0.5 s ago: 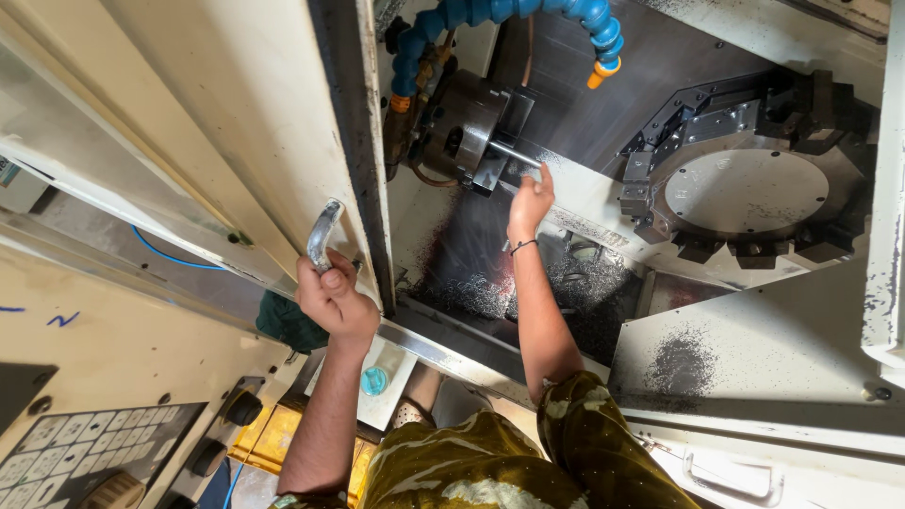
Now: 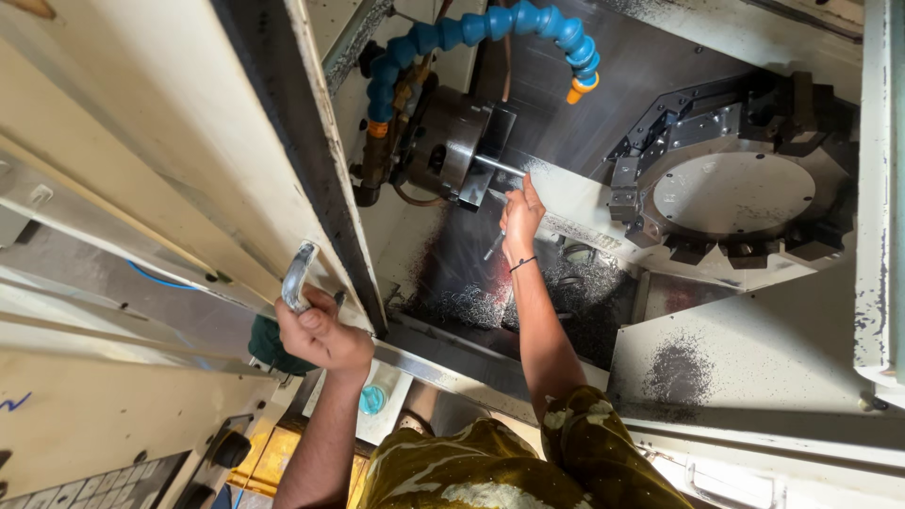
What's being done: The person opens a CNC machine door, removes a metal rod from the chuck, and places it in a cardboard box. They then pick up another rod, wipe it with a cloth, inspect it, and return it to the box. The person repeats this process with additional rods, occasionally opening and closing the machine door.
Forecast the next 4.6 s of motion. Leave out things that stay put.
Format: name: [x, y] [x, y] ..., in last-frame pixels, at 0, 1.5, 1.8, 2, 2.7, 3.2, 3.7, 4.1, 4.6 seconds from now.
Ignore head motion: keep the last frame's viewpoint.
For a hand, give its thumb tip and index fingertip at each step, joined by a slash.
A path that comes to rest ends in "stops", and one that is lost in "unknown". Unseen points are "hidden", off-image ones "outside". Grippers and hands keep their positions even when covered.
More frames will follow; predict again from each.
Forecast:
machined steel rod: [495, 246] outside outside outside outside outside outside hidden hidden
right hand: [511, 191]/[528, 168] outside outside outside outside outside outside outside outside

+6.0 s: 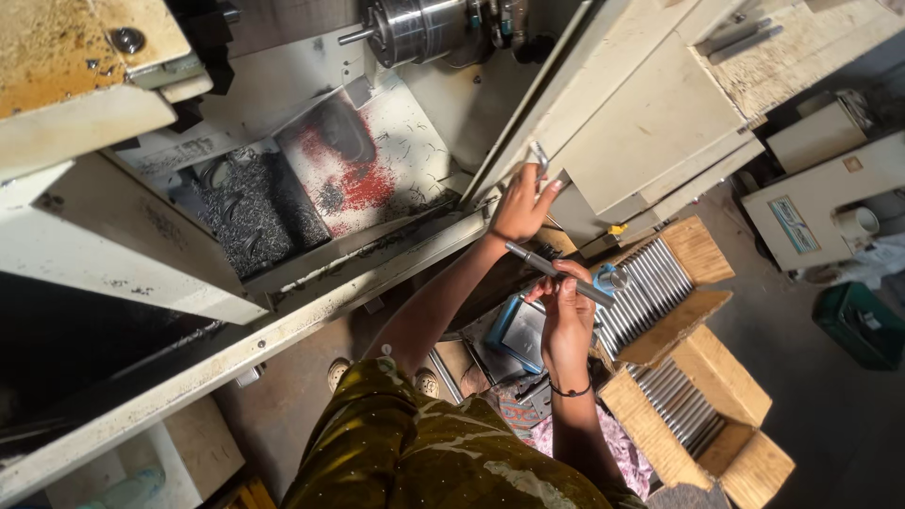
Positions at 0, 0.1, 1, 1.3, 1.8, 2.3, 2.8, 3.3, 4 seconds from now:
cream sliding machine door with six window panes: [636, 106] [633, 104] [640, 147] stops
steel rod with stepped end: [559, 274] [550, 262] [310, 56] [331, 67] [352, 63] [353, 42] [354, 50] [344, 56] [345, 43]
steel rod with tapered end: [355, 35] [355, 35] [360, 39] [392, 85] [414, 92] [430, 99] [486, 125] hidden hidden
left hand: [555, 184]/[542, 172] [556, 183]/[545, 164] [328, 251]/[338, 249] [346, 260]/[350, 257] [343, 247]/[353, 245] [339, 113]/[325, 96] [342, 70]/[329, 48] [327, 54]/[317, 45] [343, 58]/[316, 29]
right hand: [569, 280]/[555, 266] [558, 267]/[554, 255] [311, 55]/[299, 43] [337, 83]/[327, 64] [362, 70]/[357, 53] [387, 63]/[382, 35] [478, 109]/[483, 100] [554, 143]/[572, 141] [545, 140]/[561, 140]

